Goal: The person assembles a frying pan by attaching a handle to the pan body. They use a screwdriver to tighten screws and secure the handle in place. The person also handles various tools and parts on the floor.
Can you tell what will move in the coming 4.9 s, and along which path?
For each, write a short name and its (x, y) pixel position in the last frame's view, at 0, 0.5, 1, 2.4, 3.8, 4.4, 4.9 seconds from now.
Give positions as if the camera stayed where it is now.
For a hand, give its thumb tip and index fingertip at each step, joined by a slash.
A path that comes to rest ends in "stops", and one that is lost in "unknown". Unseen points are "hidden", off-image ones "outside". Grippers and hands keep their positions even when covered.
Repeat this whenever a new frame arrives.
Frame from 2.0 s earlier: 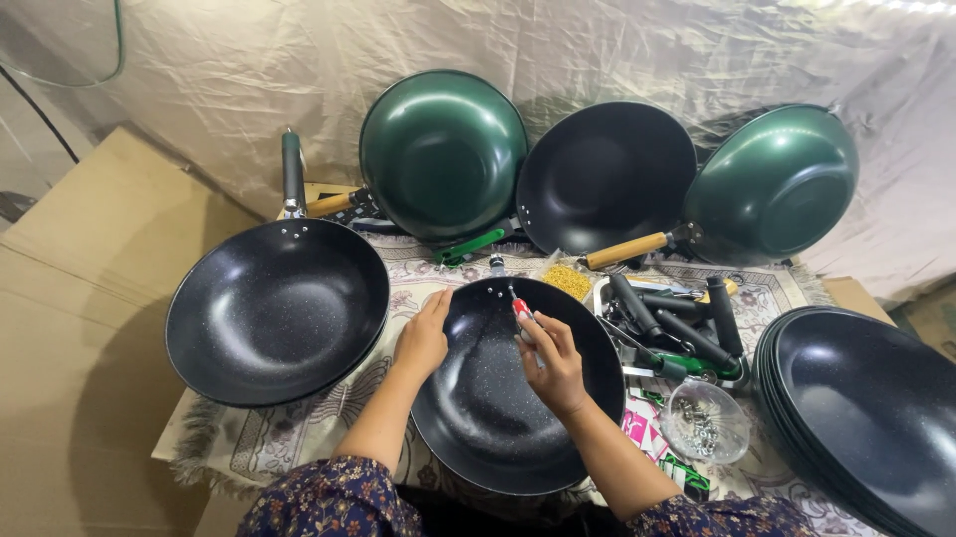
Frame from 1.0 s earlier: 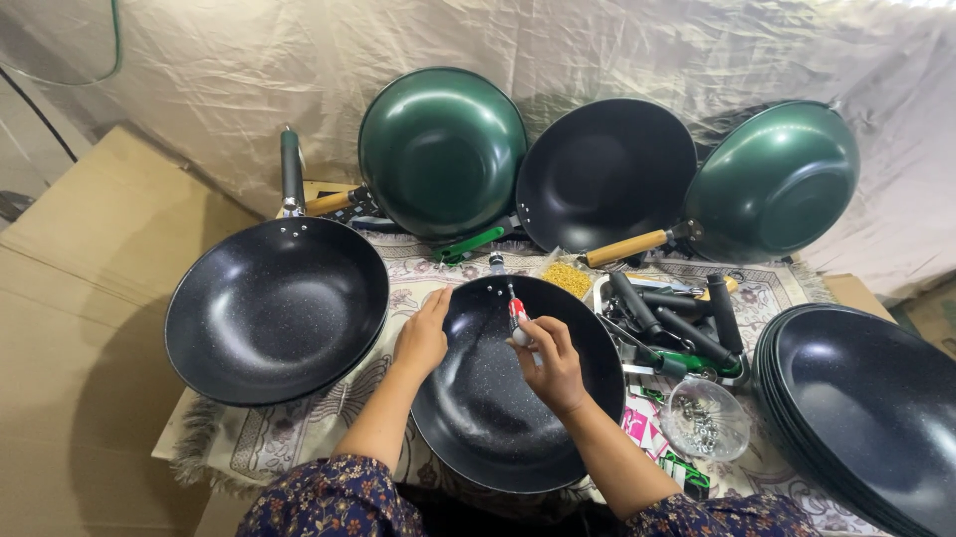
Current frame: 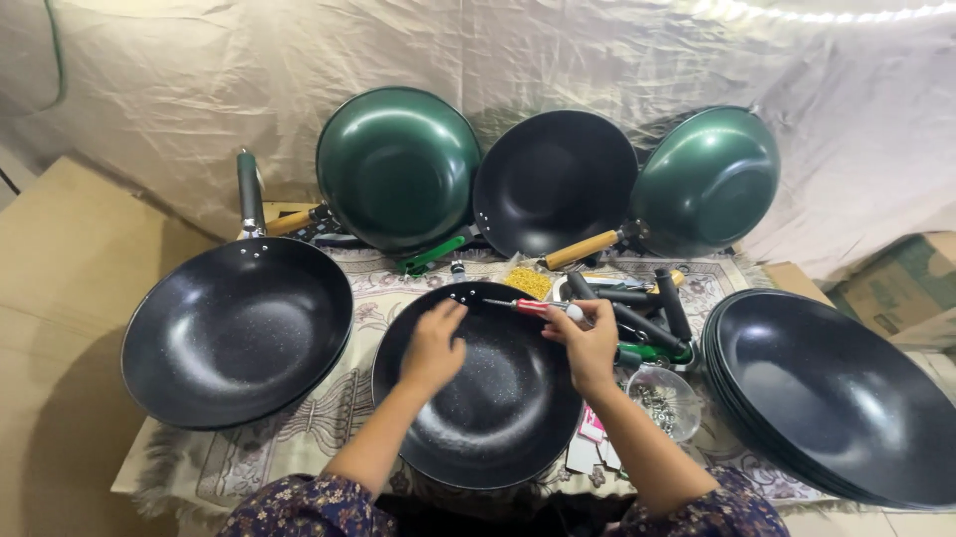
black speckled pan body with metal bracket: (478, 383) (478, 383) (478, 383) (475, 384) (470, 368) stops
red and white flag-pattern screwdriver: (535, 307) (599, 314) (604, 325) (595, 325) (590, 324) (589, 328) (601, 332)
left hand: (454, 342)/(464, 307) (601, 324)/(592, 316) (604, 328)/(595, 322) (581, 398)/(560, 357) (527, 404)/(521, 385) (575, 359)/(574, 342) (581, 361)/(582, 347)
right hand: (548, 307)/(572, 305) (616, 326)/(637, 320) (612, 344)/(632, 333) (589, 347)/(588, 339) (593, 348)/(589, 317) (589, 353)/(585, 343) (620, 332)/(615, 328)

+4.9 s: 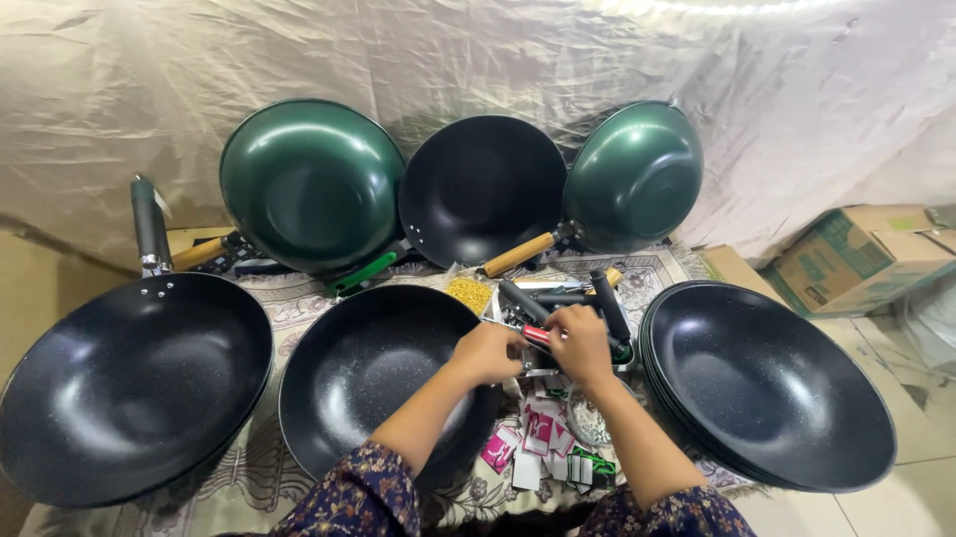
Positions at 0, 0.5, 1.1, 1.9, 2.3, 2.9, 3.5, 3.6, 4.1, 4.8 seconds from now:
black tubular handle grip: (575, 319) (566, 312) (559, 304) (478, 334) (479, 342) (482, 351) (498, 337) (502, 338) (496, 347) (487, 338)
left hand: (518, 366)/(519, 351) (552, 328)/(556, 314) (549, 327)/(548, 307) (459, 329)/(452, 318) (444, 339)/(448, 342) (459, 351)/(471, 363) (481, 358)/(470, 348) (492, 374)/(478, 340) (497, 378)/(486, 339) (453, 354)/(451, 336)
right hand: (555, 331)/(550, 328) (567, 327)/(574, 305) (567, 321)/(569, 291) (509, 352)/(501, 322) (502, 350)/(507, 323) (498, 351)/(506, 322) (530, 321)/(533, 297) (537, 327)/(530, 306) (523, 334)/(509, 334) (527, 343)/(532, 312)

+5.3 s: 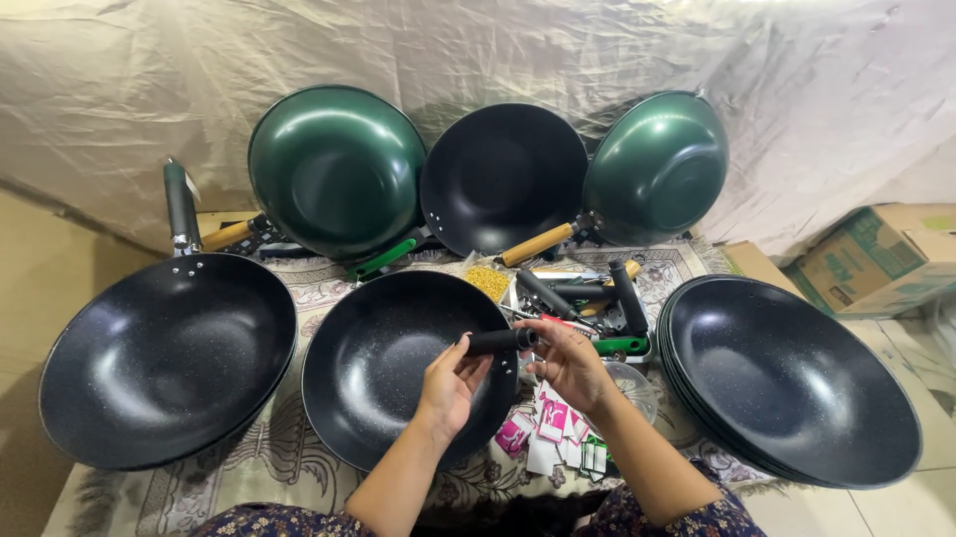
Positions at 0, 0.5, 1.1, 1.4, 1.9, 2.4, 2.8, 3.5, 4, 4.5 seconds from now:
black tubular handle grip: (500, 342) (505, 341) (600, 309) (594, 314) (590, 319) (587, 327) (583, 331) (576, 337) (571, 346) (571, 346)
left hand: (464, 339)/(470, 335) (480, 327)/(472, 317) (563, 352)/(559, 326) (548, 372)/(548, 342) (543, 363)/(543, 345) (537, 364)/(540, 347) (533, 361)/(536, 343) (529, 360)/(534, 340) (530, 361)/(534, 340) (528, 361)/(538, 326)
right hand: (554, 332)/(528, 320) (537, 338)/(535, 343) (595, 330)/(630, 270) (581, 333)/(628, 275) (592, 316)/(616, 287) (586, 322)/(622, 290) (578, 328)/(613, 299) (574, 328)/(602, 318) (585, 365)/(588, 338) (584, 363)/(580, 336)

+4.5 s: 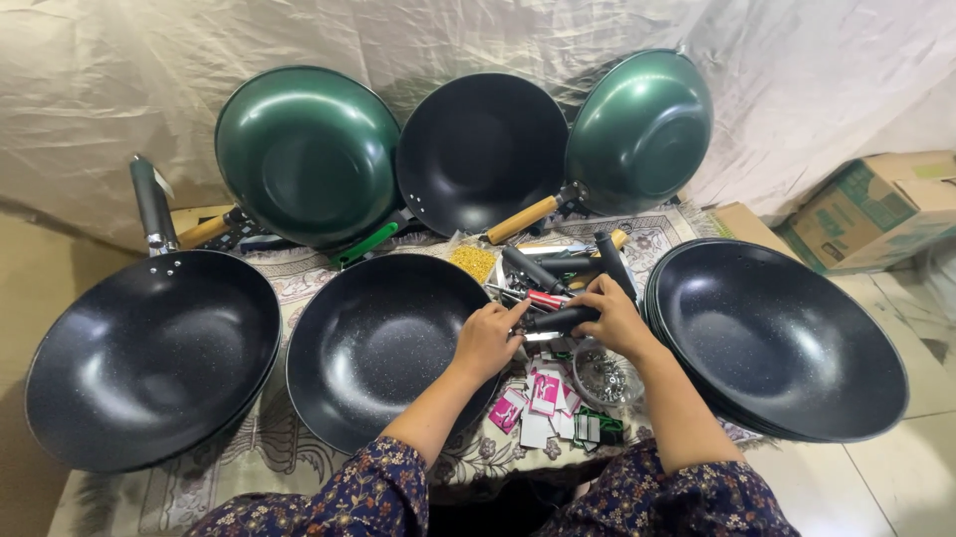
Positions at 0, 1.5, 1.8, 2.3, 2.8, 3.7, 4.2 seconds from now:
left hand: (516, 337)/(525, 302) (529, 336)/(526, 316) (528, 338)/(526, 319) (528, 338)/(523, 321) (530, 327)/(521, 317) (525, 257)/(526, 250) (527, 258)/(522, 251)
right hand: (573, 336)/(569, 309) (586, 327)/(558, 293) (590, 321)/(566, 299) (586, 323)/(568, 307) (576, 314)/(575, 308) (531, 250)/(537, 227) (545, 237)/(545, 228)

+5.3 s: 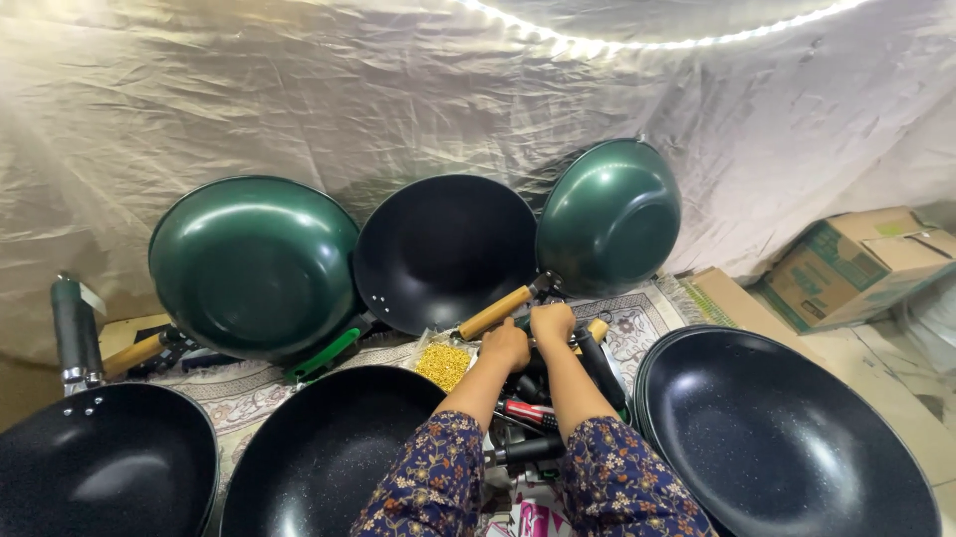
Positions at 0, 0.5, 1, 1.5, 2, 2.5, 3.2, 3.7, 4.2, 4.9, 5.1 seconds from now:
black speckled pan body with metal bracket: (348, 476) (348, 476) (348, 476) (348, 476) (348, 476) (348, 476) (348, 476) (348, 476) (358, 500) (352, 503) (348, 513)
black tubular handle grip: (535, 450) (535, 450) (535, 450) (535, 450) (535, 450) (535, 450) (535, 450) (556, 452) (553, 445) (542, 415) (540, 413)
long eye bolt with dark green end cap: hidden (544, 293) (544, 332) (541, 404) (543, 413) (550, 391) (556, 401) (585, 390) (597, 394) (654, 389) (653, 391)
left hand: (518, 349)/(515, 343) (518, 323)/(519, 323) (528, 372)/(530, 349) (525, 416)/(526, 384) (513, 404)/(519, 393) (492, 405)/(485, 389) (492, 399)/(477, 374) (531, 454)/(512, 418) (529, 467)/(521, 439) (519, 441)/(509, 417) (516, 439)/(508, 416)
right hand: (541, 312)/(540, 316) (533, 297)/(536, 287) (550, 326)/(576, 284) (576, 386)/(579, 381) (584, 410)/(580, 405) (596, 381)/(591, 364) (583, 405)/(575, 398) (616, 391)/(610, 392) (628, 395)/(624, 393) (698, 382)/(691, 387) (703, 385)/(695, 388)

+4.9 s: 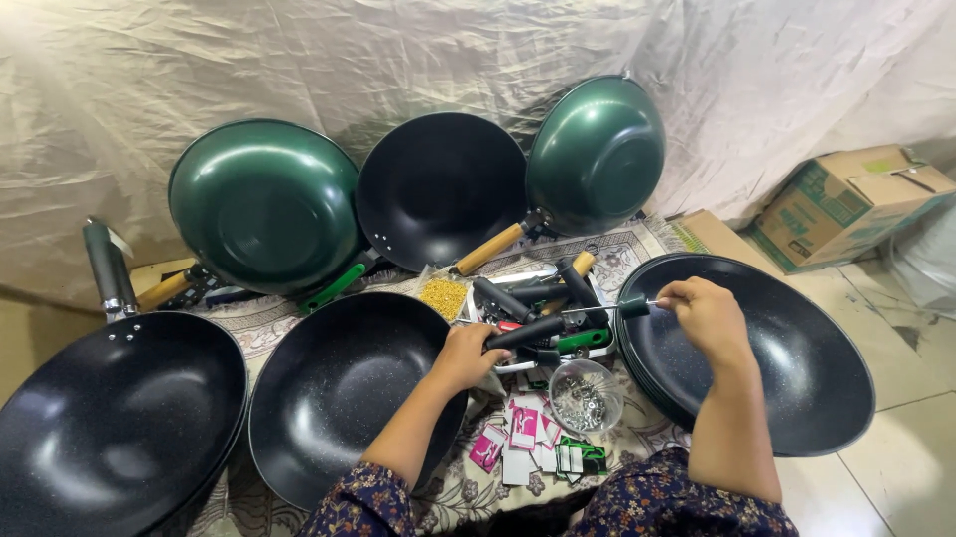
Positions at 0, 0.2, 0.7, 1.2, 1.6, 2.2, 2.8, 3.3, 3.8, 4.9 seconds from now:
black tubular handle grip: (526, 333) (524, 330) (524, 333) (524, 338) (525, 341) (527, 344) (532, 342) (545, 333) stops
long eye bolt with dark green end cap: (627, 307) (627, 310) (583, 319) (574, 326) stops
left hand: (506, 356)/(498, 338) (504, 354)/(496, 336) (502, 357)/(497, 337) (505, 360)/(501, 339) (507, 363)/(501, 341) (507, 365)/(499, 347) (537, 354)/(525, 324) (562, 347)/(555, 320) stops
right hand: (666, 298)/(660, 303) (671, 302)/(665, 305) (639, 308)/(633, 312) (596, 321)/(596, 323) (588, 314)/(579, 303) (592, 339)/(574, 317) (588, 334)/(567, 302) (583, 338)/(563, 306) (609, 320)/(599, 322) (603, 322)/(588, 317)

